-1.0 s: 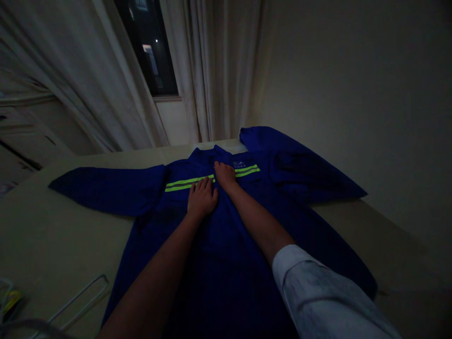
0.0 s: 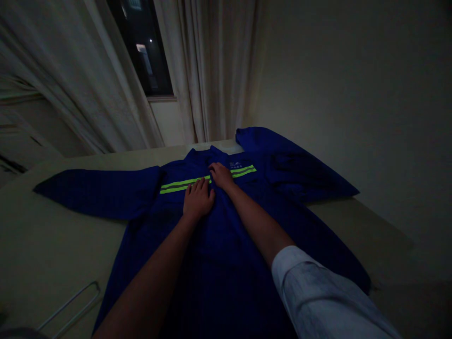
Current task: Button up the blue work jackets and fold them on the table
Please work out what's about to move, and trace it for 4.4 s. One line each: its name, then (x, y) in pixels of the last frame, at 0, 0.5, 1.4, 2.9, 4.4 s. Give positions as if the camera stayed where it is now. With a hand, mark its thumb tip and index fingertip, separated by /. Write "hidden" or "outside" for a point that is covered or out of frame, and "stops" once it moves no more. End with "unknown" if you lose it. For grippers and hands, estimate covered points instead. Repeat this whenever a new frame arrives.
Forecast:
blue work jacket with neon stripes: (215, 235) (215, 236) (215, 235) (223, 246) (227, 294)
left hand: (213, 190)/(208, 180) (213, 190)/(209, 180) (213, 190)/(209, 180) (218, 195)/(220, 184) outside
right hand: (211, 171)/(208, 168) (209, 172)/(207, 171) (212, 171)/(211, 172) outside outside

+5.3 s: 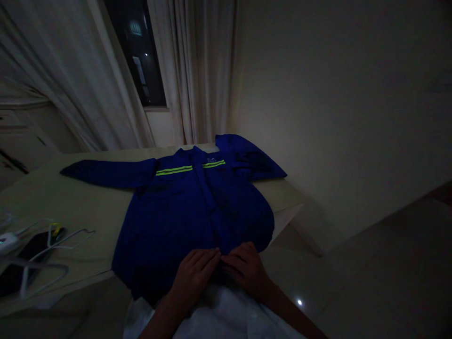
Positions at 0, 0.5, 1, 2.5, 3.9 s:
left hand: (213, 265)/(222, 255) (203, 254)/(213, 248) (214, 261)/(220, 257) (218, 268)/(221, 265) (216, 262)/(211, 284)

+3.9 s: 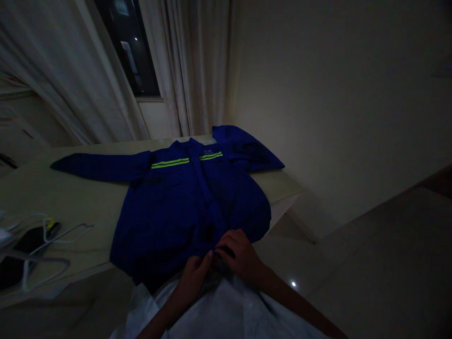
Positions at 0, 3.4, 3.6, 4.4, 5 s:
blue work jacket with neon stripes: (191, 202) (190, 192) stops
right hand: (216, 249)/(217, 249) (179, 154)/(182, 146) (182, 162)/(182, 156) (206, 222)/(205, 219) (210, 224)/(202, 220)

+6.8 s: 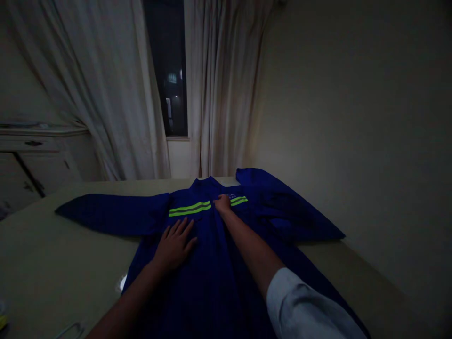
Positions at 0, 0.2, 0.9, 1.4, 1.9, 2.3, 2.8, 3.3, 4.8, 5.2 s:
blue work jacket with neon stripes: (212, 259) (209, 253) (208, 253) (208, 256) (208, 253) (208, 253) (208, 253) (209, 254) (207, 248) (210, 265)

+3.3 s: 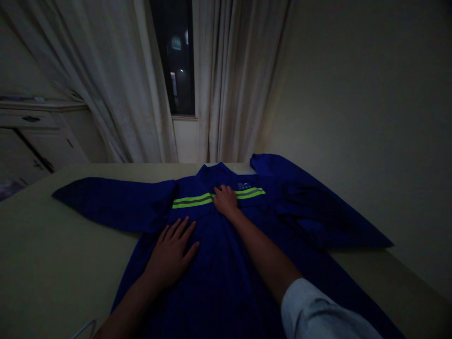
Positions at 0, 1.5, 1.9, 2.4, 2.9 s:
blue work jacket with neon stripes: (222, 250) (220, 246) (225, 266) (226, 258) (234, 269)
right hand: (215, 196)/(214, 189) (245, 180)/(238, 180) (229, 221)/(227, 210) (309, 209)/(319, 196) (315, 148)/(293, 155)

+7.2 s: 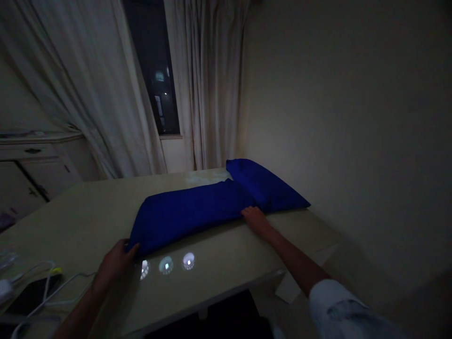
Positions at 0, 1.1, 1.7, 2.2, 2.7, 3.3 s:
blue work jacket with neon stripes: (192, 211) (213, 271) (257, 189) (261, 194) (292, 248) (287, 261)
right hand: (247, 219)/(240, 220) (264, 232)/(259, 223) (313, 178)/(315, 179) (288, 191)/(291, 195) (351, 255)/(356, 261) (374, 300)/(372, 308)

